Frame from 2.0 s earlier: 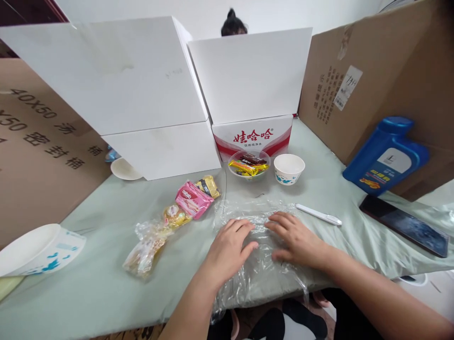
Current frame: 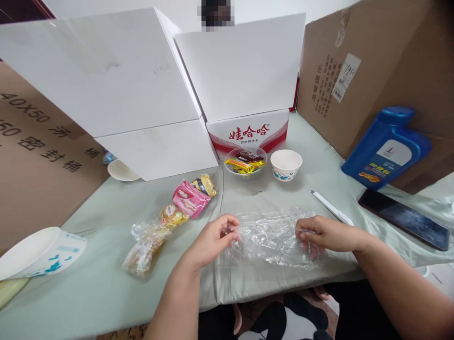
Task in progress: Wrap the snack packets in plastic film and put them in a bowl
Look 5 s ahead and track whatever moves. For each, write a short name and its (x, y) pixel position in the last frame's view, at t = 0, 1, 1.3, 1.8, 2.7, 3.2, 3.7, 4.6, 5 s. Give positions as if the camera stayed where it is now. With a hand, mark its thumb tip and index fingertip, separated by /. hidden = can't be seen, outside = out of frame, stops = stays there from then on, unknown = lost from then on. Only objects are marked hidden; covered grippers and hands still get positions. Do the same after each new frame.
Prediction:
clear plastic film sheet: (268, 240) (287, 232) (276, 232) (265, 219) (260, 223) (261, 223) (269, 222) (284, 231) (284, 232)
left hand: (236, 234)/(238, 227) (263, 255)/(260, 221) (262, 252)/(259, 220) (257, 251)/(251, 240) (222, 227)/(223, 222) (223, 219)/(225, 215) (241, 232)/(239, 217) (277, 285)/(296, 253) (277, 272)/(289, 252)
right hand: (300, 235)/(304, 241) (316, 204)/(313, 203) (293, 246)/(292, 238) (301, 233)/(296, 233) (298, 209)/(297, 211) (295, 208)/(298, 211) (299, 209)/(303, 212) (296, 202)/(281, 204) (286, 212)/(274, 203)

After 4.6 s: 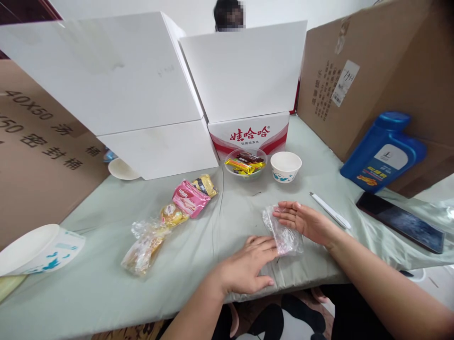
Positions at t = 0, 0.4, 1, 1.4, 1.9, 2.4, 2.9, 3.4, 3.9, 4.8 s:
clear plastic film sheet: (283, 231) (282, 233) (277, 230) (264, 220) (276, 232) (274, 228) (267, 234) (268, 234) (269, 233) hidden
clear plastic film sheet: (144, 245) (144, 245) (144, 245) (144, 245) (144, 245) (144, 245) (144, 245) (130, 240) (111, 234) (267, 227)
yellow cake packet with green label: (143, 253) (143, 253) (143, 253) (143, 253) (143, 253) (143, 253) (143, 253) (129, 246) (111, 237) (263, 229)
left hand: (275, 286)/(294, 254) (275, 273)/(288, 252) (262, 250)/(277, 250) (252, 239)/(266, 231) (260, 246)/(272, 224) (265, 247)/(275, 243) (264, 242)/(265, 240) (177, 228)/(153, 217) (133, 235)/(105, 223) (263, 237)/(261, 216)
right hand: (295, 203)/(280, 205) (285, 213)/(274, 204) (288, 216)/(281, 204) (276, 243)/(272, 246) (279, 221)/(277, 222) (278, 226)/(270, 221) (271, 243)/(260, 225) unknown

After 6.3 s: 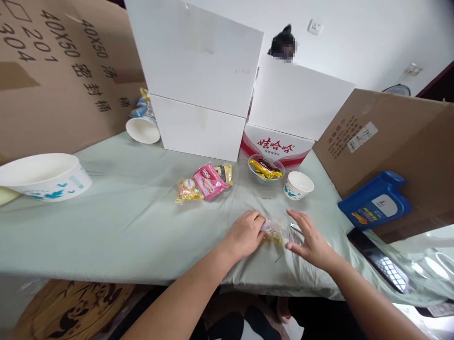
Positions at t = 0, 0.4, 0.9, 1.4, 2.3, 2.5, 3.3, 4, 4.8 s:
clear plastic film sheet: (275, 233) (274, 224) (269, 214) (267, 217) (261, 236) (266, 235) (271, 243) (270, 244) (273, 232)
yellow cake packet with green label: (273, 236) (270, 224) (269, 217) (267, 219) (270, 228) (287, 195) (274, 157) stops
left hand: (262, 231)/(265, 226) (250, 214)/(252, 211) (245, 204)/(248, 202) (253, 230)/(256, 234) (246, 252)/(256, 217) (246, 253)/(253, 229) (246, 257)/(249, 239) (243, 277)/(242, 250) (238, 229)/(238, 223)
right hand: (285, 241)/(286, 213) (295, 218)/(291, 217) (294, 223)/(296, 210) (291, 240)/(282, 239) (286, 225)/(280, 223) (299, 198)/(294, 196) (264, 213)/(261, 202) (307, 225)/(301, 217) (316, 238)/(310, 236)

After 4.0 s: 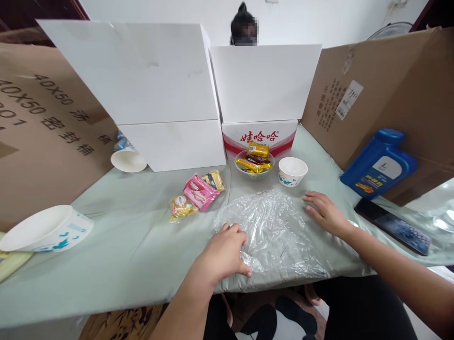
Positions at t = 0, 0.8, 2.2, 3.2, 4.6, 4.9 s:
clear plastic film sheet: (273, 238) (272, 227) (259, 222) (255, 221) (259, 221) (263, 220)
left hand: (249, 278)/(245, 252) (234, 233)/(233, 227) (221, 210)/(225, 211) (213, 208)/(210, 201) (225, 243)/(230, 240) (216, 238)/(223, 240)
right hand: (306, 210)/(301, 203) (316, 222)/(312, 221) (291, 208)/(290, 209) (291, 209)/(290, 209) (292, 248)/(285, 235) (308, 241)/(301, 241)

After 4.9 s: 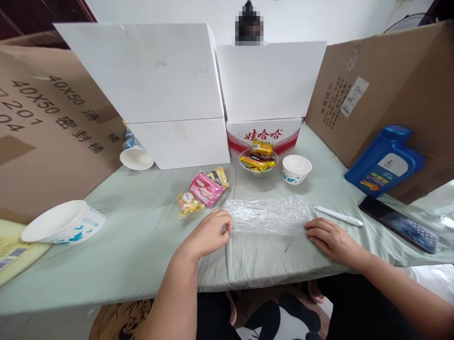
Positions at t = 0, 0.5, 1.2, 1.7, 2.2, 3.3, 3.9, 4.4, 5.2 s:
clear plastic film sheet: (267, 216) (270, 219) (273, 222) (287, 229) (283, 226) (274, 230) (273, 225) (268, 222) (264, 226)
left hand: (222, 233)/(229, 235) (227, 212)/(230, 211) (270, 237)/(273, 223) (282, 272)/(299, 252) (284, 270)/(297, 246) (260, 226)/(269, 222) (259, 230)/(270, 231) (254, 222)/(268, 217) (233, 211)/(239, 208)
right hand: (312, 237)/(305, 238) (309, 213)/(307, 214) (306, 219)/(308, 221) (317, 223)/(305, 228) (276, 199)/(274, 200) (284, 261)/(273, 247) (283, 234)/(277, 237) (272, 214)/(270, 213) (264, 236)/(260, 227)

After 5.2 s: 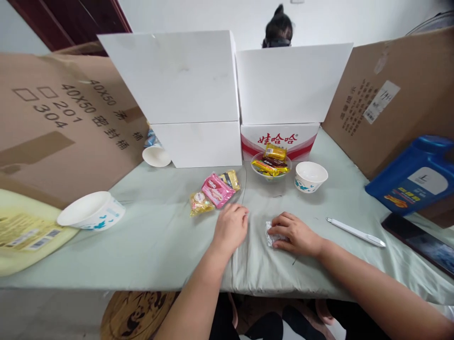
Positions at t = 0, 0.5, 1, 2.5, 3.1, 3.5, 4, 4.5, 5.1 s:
pink snack packet: (218, 190) (214, 186) (235, 199) (273, 226) (270, 228) (274, 229) (284, 223) (283, 223) (282, 227)
clear plastic film sheet: hidden (214, 186) (235, 199) (273, 224) (270, 227) (282, 231) (287, 223) (282, 222) (284, 252)
left hand: (241, 215)/(247, 212) (225, 206)/(226, 193) (221, 203)/(218, 186) (265, 220)/(268, 216) (261, 219)/(264, 220) (254, 226)/(261, 226) (235, 214)/(244, 214) (256, 221)/(265, 221) (264, 259)/(258, 257)
right hand: (272, 245)/(268, 234) (275, 229)/(269, 228) (304, 173)/(304, 170) (299, 232)/(282, 226) (281, 228)/(274, 216) (297, 221)/(289, 221) (339, 218)/(327, 211) (297, 232)/(293, 213) (319, 264)/(314, 264)

